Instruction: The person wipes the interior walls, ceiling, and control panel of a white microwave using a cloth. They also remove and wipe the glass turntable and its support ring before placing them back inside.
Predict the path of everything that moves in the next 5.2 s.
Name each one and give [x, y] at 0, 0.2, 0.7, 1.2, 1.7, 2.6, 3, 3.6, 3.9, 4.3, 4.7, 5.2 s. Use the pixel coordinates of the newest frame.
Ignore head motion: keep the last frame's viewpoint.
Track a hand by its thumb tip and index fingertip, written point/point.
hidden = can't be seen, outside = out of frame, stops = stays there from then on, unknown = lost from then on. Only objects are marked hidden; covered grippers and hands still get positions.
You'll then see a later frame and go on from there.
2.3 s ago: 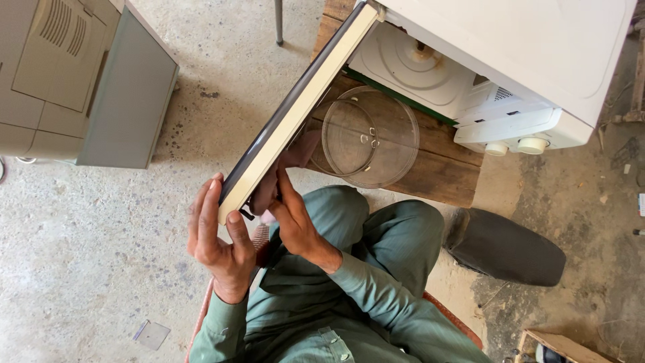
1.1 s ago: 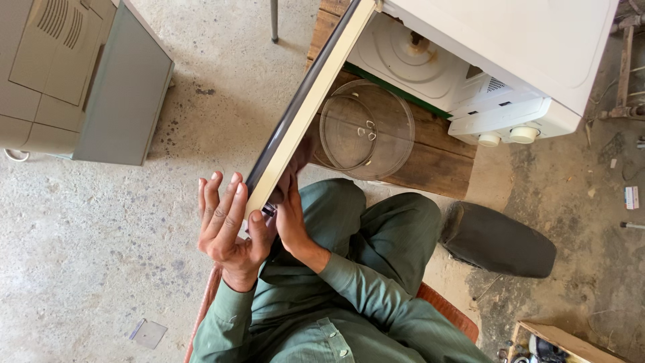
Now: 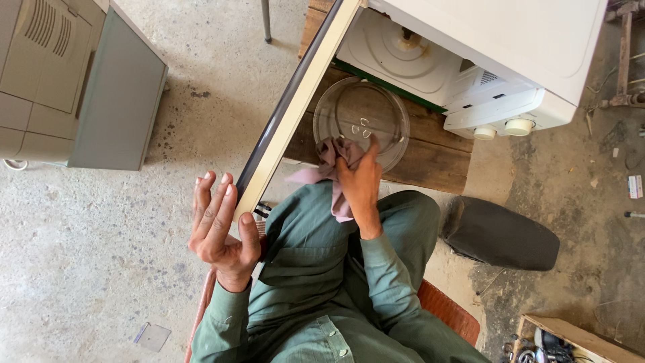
pink cloth: [333, 169] [323, 181] [303, 156] [257, 218] [276, 184] [313, 136] [282, 179] [336, 84] [326, 107] [295, 179] [274, 209] [284, 180]
microwave door: [297, 109] [298, 106] [306, 95] [297, 104] [294, 103] [297, 106] [295, 110] [297, 104] [296, 103] [290, 106] stops
left hand: [242, 209]/[233, 183] [241, 209]/[233, 183] [225, 217]/[236, 182] [205, 229]/[226, 172] [242, 203]/[221, 169] [248, 201]/[238, 173] [246, 208]/[232, 177] [253, 206]/[242, 177] [253, 204]/[242, 176] [240, 207]/[237, 173] [229, 203]/[232, 169] [225, 206]/[226, 173]
right hand: [342, 159]/[365, 138] [327, 168]/[341, 150] [283, 160]/[294, 137] [238, 216]/[249, 177] [270, 184]/[271, 167] [288, 150]/[286, 150] [275, 172]/[273, 155] [321, 77]/[319, 65] [308, 113]/[300, 105] [290, 165]/[285, 165] [264, 189]/[263, 173] [272, 169]/[289, 134]

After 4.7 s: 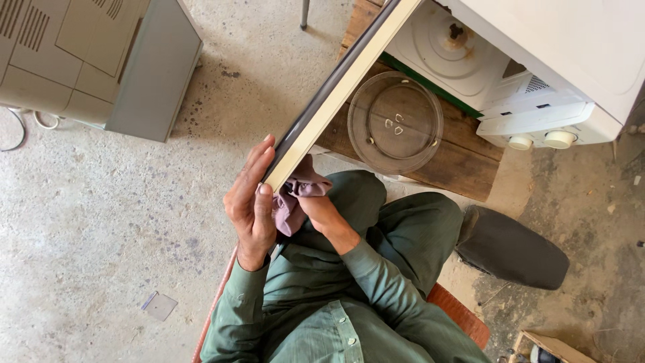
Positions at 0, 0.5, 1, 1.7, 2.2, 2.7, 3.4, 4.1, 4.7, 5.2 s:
pink cloth: [296, 197] [313, 168] [353, 94] [308, 167] [319, 125] [402, 14] [336, 111] [351, 172] [457, 107] [450, 91]
microwave door: [339, 93] [332, 94] [328, 97] [326, 95] [327, 95] [323, 107] [325, 102] [304, 99] [293, 105] [293, 105]
left hand: [267, 183]/[271, 150] [263, 186]/[265, 154] [263, 189]/[267, 157] [261, 185]/[263, 153] [266, 191]/[267, 158] [274, 196]/[277, 165] [270, 198]/[273, 165] [253, 208]/[239, 173] [430, 119]/[444, 71] [439, 101]/[449, 75]
right hand: [289, 175]/[289, 160] [304, 156]/[323, 123] [362, 77]/[369, 61] [295, 163]/[320, 127] [296, 142]/[354, 103] [388, 24]/[412, 1] [329, 99]/[347, 73] [366, 172]/[362, 150] [464, 110]/[477, 93] [441, 115]/[468, 89]

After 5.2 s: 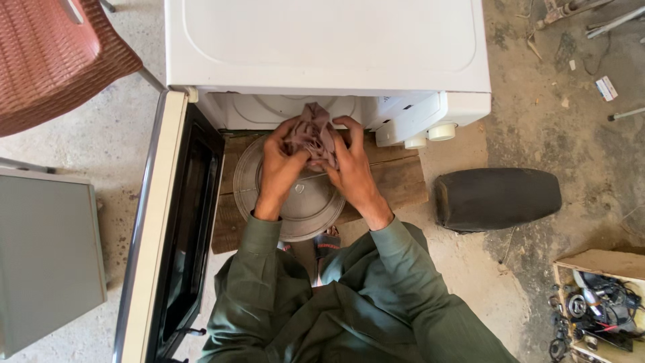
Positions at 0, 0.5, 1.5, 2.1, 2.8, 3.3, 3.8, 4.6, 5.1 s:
pink cloth: [312, 136] [344, 110] hidden [280, 121] [232, 110] hidden hidden hidden hidden
left hand: [308, 151]/[305, 119] [304, 135]/[307, 139] [272, 127]/[302, 130] [279, 127]/[303, 126] [283, 134]/[310, 132] [265, 127]/[297, 129] [266, 124]/[305, 129] [260, 125]/[303, 132] [260, 124]/[300, 129]
right hand: [317, 162]/[326, 128] [344, 137]/[335, 109] [251, 93]/[242, 78] [302, 95]/[294, 81] [239, 108]/[232, 92] [246, 83]/[248, 74] [250, 79]/[248, 72] [326, 85]/[329, 77] [268, 70]/[271, 57]

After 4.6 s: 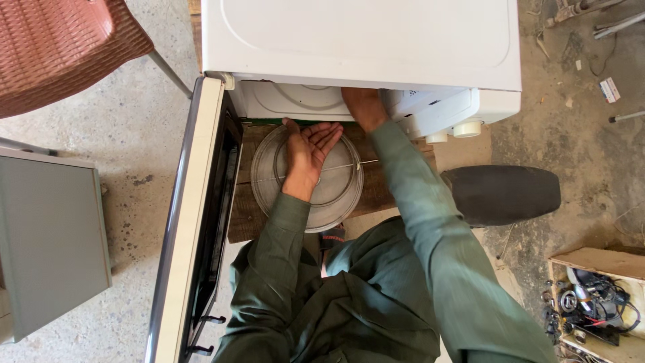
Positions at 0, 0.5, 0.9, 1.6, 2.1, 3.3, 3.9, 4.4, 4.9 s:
pink cloth: hidden hidden hidden [358, 122] [373, 182] [361, 157] [370, 155] [376, 152] [363, 148]
turntable roller ring: [316, 167] [316, 167] [316, 167] [316, 167] [313, 163] [344, 149] [343, 145] [341, 139] [342, 138]
left hand: [283, 119]/[326, 127] [283, 117]/[321, 123] [279, 117]/[323, 125] [292, 117]/[323, 121] [277, 148]/[275, 139] [340, 150]/[345, 150] [330, 149]/[331, 155] [321, 145]/[328, 149] [325, 145]/[330, 148]
right hand: [347, 78]/[349, 70] [288, 61]/[291, 48] [352, 61]/[359, 47] [366, 135]/[361, 111] [391, 171]/[385, 171] [355, 164]/[366, 135] [361, 150]/[369, 132] [380, 143]/[383, 123] [364, 139]/[368, 121]

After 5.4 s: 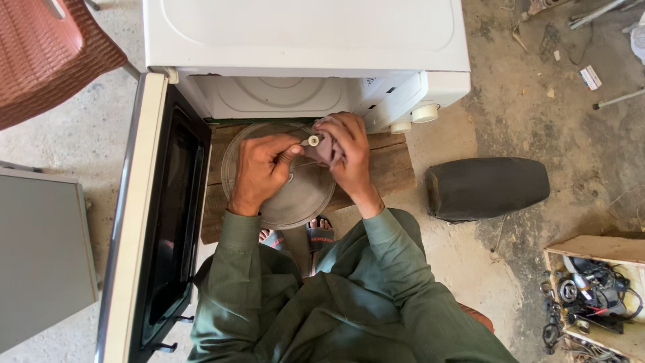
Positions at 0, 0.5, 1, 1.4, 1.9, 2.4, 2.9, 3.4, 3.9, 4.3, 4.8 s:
pink cloth: [324, 146] [339, 145] [344, 147] [361, 141] [321, 173] [333, 144] [330, 148] [326, 160] [340, 140] [338, 143] [329, 163]
turntable roller ring: [302, 139] [309, 138] [306, 141] [305, 129] [308, 137] [306, 150] [296, 147] [283, 133] [307, 131] [305, 140] [304, 137]
left hand: [301, 144]/[298, 143] [291, 142]/[291, 144] [305, 148]/[290, 134] [284, 135]/[282, 136] [324, 160]/[312, 142] [286, 146]/[287, 142] [282, 153]/[286, 152] [312, 155]/[308, 148] [273, 134]/[271, 130] [278, 144]/[281, 141] [306, 158]/[307, 149]
right hand: [323, 142]/[320, 124] [342, 138]/[343, 121] [350, 133]/[352, 119] [353, 131]/[377, 116] [310, 157]/[318, 150] [319, 137]/[330, 125] [316, 142]/[325, 129] [313, 152]/[320, 140] [344, 134]/[345, 115] [334, 136]/[340, 119] [322, 151]/[327, 142]

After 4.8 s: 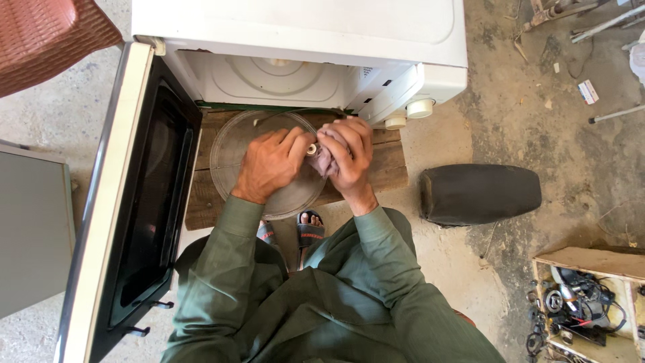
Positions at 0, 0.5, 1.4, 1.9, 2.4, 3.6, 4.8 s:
pink cloth: [324, 154] [320, 147] [327, 137] [330, 133] [330, 138] [326, 148] [317, 156]
turntable roller ring: [300, 127] [287, 125] [281, 128] [305, 118] [302, 126] [300, 135] [303, 137]
left hand: [301, 148]/[302, 139] [300, 141]/[299, 136] [303, 142]/[295, 131] [285, 126]/[278, 129] [316, 154]/[291, 152] [300, 141]/[286, 141] [296, 141]/[280, 146]
right hand: [318, 142]/[323, 132] [311, 138]/[317, 126] [326, 127]/[325, 113] [343, 130]/[340, 110] [322, 127]/[331, 113] [326, 127]/[332, 118] [314, 135]/[319, 121]

